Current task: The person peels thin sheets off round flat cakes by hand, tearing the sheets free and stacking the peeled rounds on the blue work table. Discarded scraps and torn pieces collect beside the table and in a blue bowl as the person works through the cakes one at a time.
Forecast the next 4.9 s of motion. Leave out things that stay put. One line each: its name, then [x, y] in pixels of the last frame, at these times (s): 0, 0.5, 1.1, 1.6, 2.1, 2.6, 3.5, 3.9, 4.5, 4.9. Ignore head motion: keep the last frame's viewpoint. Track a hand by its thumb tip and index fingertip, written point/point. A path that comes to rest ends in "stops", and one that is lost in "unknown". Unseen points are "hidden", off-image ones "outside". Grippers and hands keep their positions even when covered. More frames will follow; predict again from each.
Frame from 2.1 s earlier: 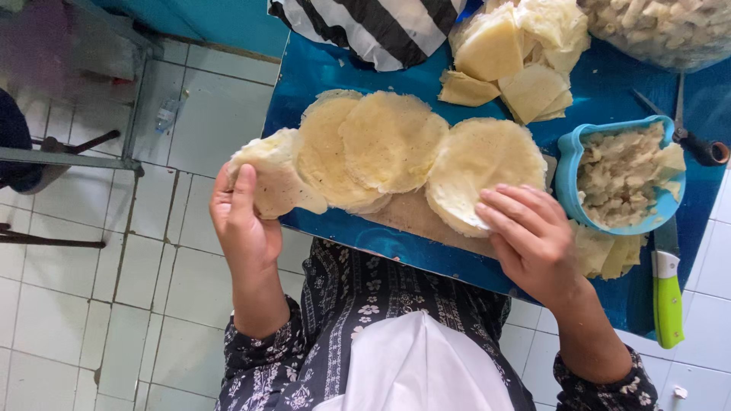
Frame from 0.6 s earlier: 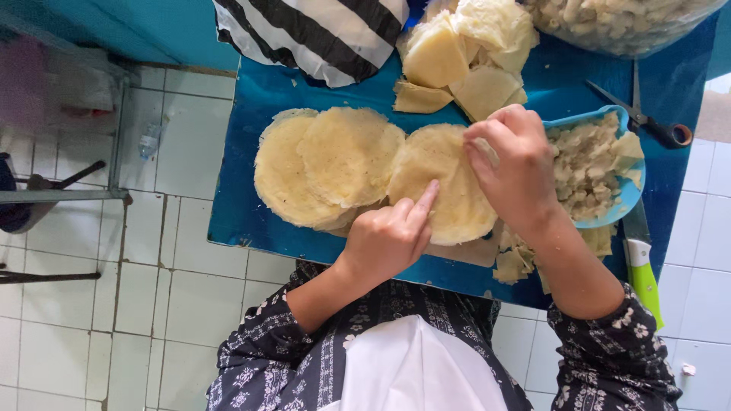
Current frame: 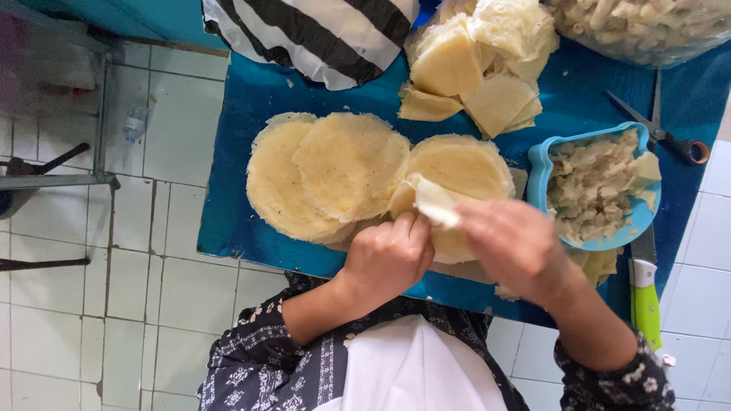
thin round pastry sheet: [440, 211] [446, 196] [458, 229] [457, 222] [458, 197] stops
thin round pastry sheet: [351, 166] [351, 166] [351, 166] [351, 166] [351, 166] [351, 166] [335, 160] [319, 181] [347, 175] [348, 184]
left hand: [427, 237]/[423, 216] [427, 239]/[429, 184] [432, 222]/[447, 165] [443, 194]/[444, 179] [394, 168]/[391, 150] [268, 200]/[269, 202] [326, 196]/[328, 166] [286, 194]/[303, 173] [332, 216]/[322, 201] [285, 210]/[306, 181]
right hand: [469, 226]/[463, 220] [452, 202]/[449, 162] [488, 233]/[471, 198] [486, 205]/[482, 192] [491, 194]/[511, 168] [352, 217]/[353, 210] [324, 198]/[332, 187] [302, 248]/[305, 237] [342, 195]/[335, 192] [346, 212]/[344, 210]

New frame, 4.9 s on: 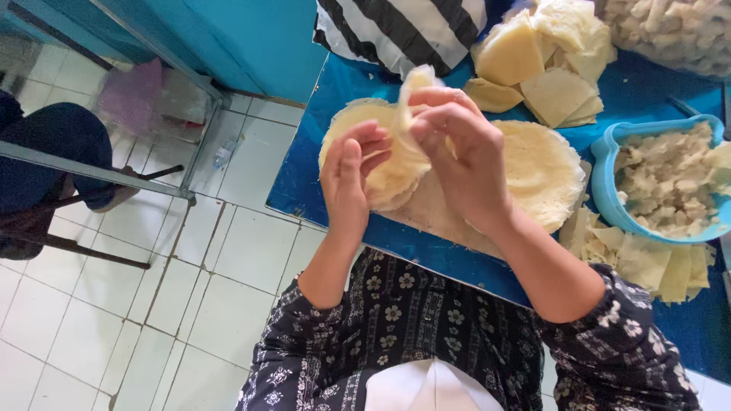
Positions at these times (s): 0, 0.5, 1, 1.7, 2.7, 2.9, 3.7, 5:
thin round pastry sheet: [416, 120] [380, 156] [393, 166] [389, 175] [387, 178] [392, 174] [388, 171] [394, 183]
left hand: [351, 147]/[373, 130] [311, 144]/[381, 99] [367, 169]/[382, 120] [378, 163]/[368, 155] [383, 167]/[378, 150] [381, 165]/[376, 153] [371, 161]/[371, 152] [376, 169]/[375, 160]
right hand: [414, 129]/[412, 128] [372, 196]/[379, 171] [400, 173]/[398, 166] [403, 160]/[400, 163] [390, 170]/[395, 161] [405, 158]/[408, 152] [402, 165]/[404, 147] [395, 171]/[390, 158]

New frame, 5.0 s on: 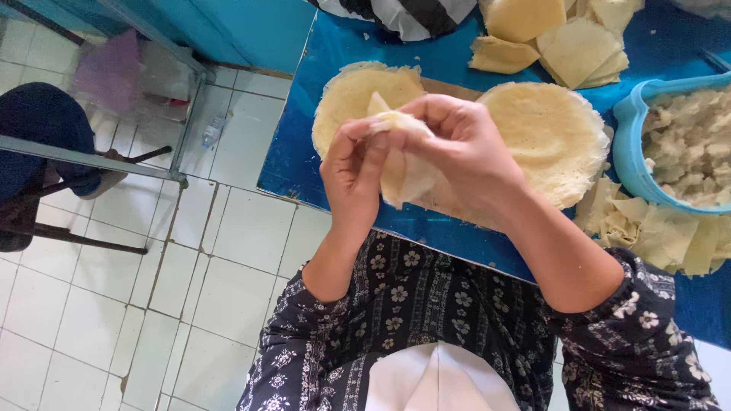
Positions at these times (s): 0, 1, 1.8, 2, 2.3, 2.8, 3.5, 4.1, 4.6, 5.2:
thin round pastry sheet: [400, 154] [592, 172] [563, 112] [559, 101] [538, 132] [544, 140] hidden hidden hidden hidden
thin round pastry sheet: hidden [240, 181] [453, 126] [450, 116] [446, 105] [472, 190] [564, 154] [524, 145] [521, 130] [521, 130]
left hand: [380, 139]/[378, 129] [169, 158]/[210, 147] [506, 99]/[511, 87] [491, 127]/[496, 124] [467, 156]/[479, 153] [494, 178]/[516, 164] [520, 131]/[507, 124] [490, 114]/[478, 101] [486, 110]/[488, 77] [346, 80]/[345, 43]
right hand: [401, 140]/[395, 126] [641, 168]/[623, 142] [646, 102]/[646, 92] [598, 149]/[592, 145] [573, 187]/[565, 171] [549, 203]/[556, 147] [648, 128]/[637, 108] [561, 108]/[572, 95] [542, 198]/[559, 177] [407, 197]/[405, 181]

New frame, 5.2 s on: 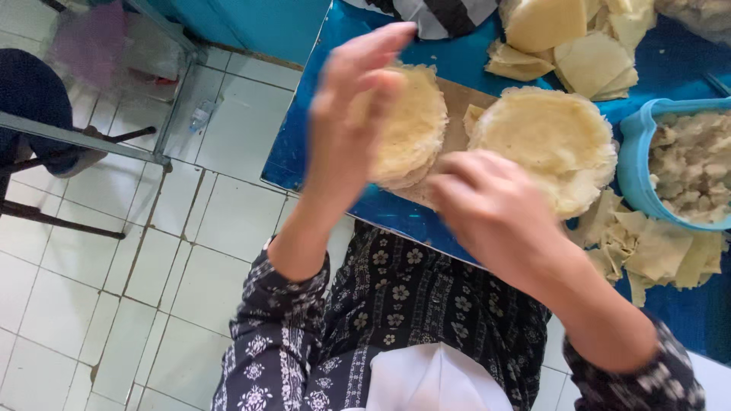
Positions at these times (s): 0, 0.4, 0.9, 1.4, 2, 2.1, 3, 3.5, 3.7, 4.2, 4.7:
thin round pastry sheet: [400, 123] [375, 109] [382, 88] [411, 99] [411, 116] [392, 115] [392, 112] [398, 118] [396, 122] [456, 98] [419, 63]
thin round pastry sheet: hidden hidden hidden hidden hidden hidden hidden hidden hidden [352, 132] [232, 112]
left hand: [397, 89]/[397, 52] [312, 129]/[326, 132] [382, 123]/[381, 110] [339, 137]/[350, 129] [331, 131]/[360, 84] [319, 112]/[381, 84] [368, 138]/[396, 123] [367, 141]/[381, 123] [365, 143]/[378, 139] [308, 126]/[331, 105] [194, 137]/[210, 111]
right hand: [438, 205]/[438, 190] [387, 137]/[391, 133] [399, 112]/[399, 113] [487, 58]/[486, 59] [446, 100]/[433, 93] [392, 140]/[383, 126] [383, 146]/[387, 134] [383, 146]/[383, 139] [394, 128]/[396, 126] [545, 42]/[529, 28] [434, 109]/[426, 88]

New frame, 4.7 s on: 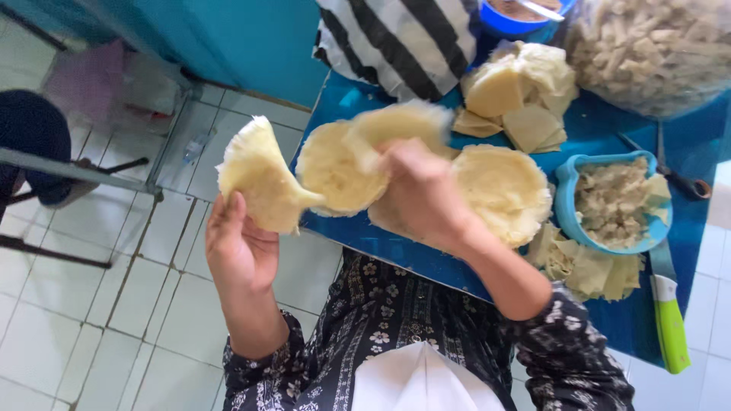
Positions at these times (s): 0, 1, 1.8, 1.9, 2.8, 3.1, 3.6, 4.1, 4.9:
thin round pastry sheet: [263, 177] [522, 195] [504, 196] [502, 196] [467, 185] [483, 192] [461, 185] [478, 181] [605, 234]
left hand: [236, 197]/[246, 176] [520, 220]/[514, 194] [489, 182]/[500, 167] [480, 178]/[494, 168] [451, 180]/[461, 170] [473, 213]/[476, 199] [456, 187]/[452, 174] [457, 197]/[464, 187] [454, 154]/[441, 113]
right hand: [412, 171]/[406, 157] [532, 211]/[529, 205] [553, 195]/[545, 189] [558, 195]/[544, 183] [521, 194]/[504, 189] [512, 192]/[511, 185] [491, 199]/[484, 194] [487, 210]/[491, 181] [638, 223]/[638, 212]

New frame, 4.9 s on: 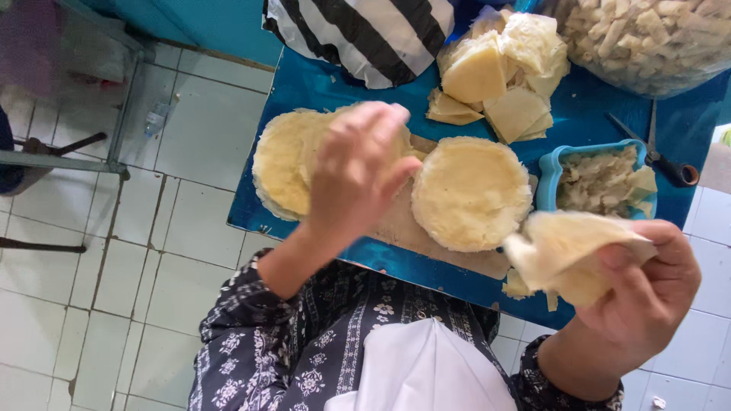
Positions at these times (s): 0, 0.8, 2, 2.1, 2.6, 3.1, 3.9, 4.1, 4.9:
thin round pastry sheet: [573, 253] [507, 235] [475, 193] [476, 192] [483, 195] [474, 189] [469, 190] [472, 177] [472, 177]
folded pastry sheet piece: hidden [352, 166] [352, 166] [352, 166] [352, 166] [352, 166] [352, 166] [352, 166] [338, 145]
left hand: [416, 170]/[399, 123] [487, 221]/[491, 211] [413, 224]/[440, 206] [424, 226]/[445, 205] [467, 211]/[452, 151] [468, 208]/[460, 152] unknown
right hand: [608, 249]/[609, 236] [558, 225]/[554, 208] [497, 248]/[488, 235] [505, 231]/[495, 218] [479, 145]/[480, 138] [489, 145]/[492, 129] [500, 165]/[509, 167] [519, 159]/[533, 168] [366, 184]/[363, 169]

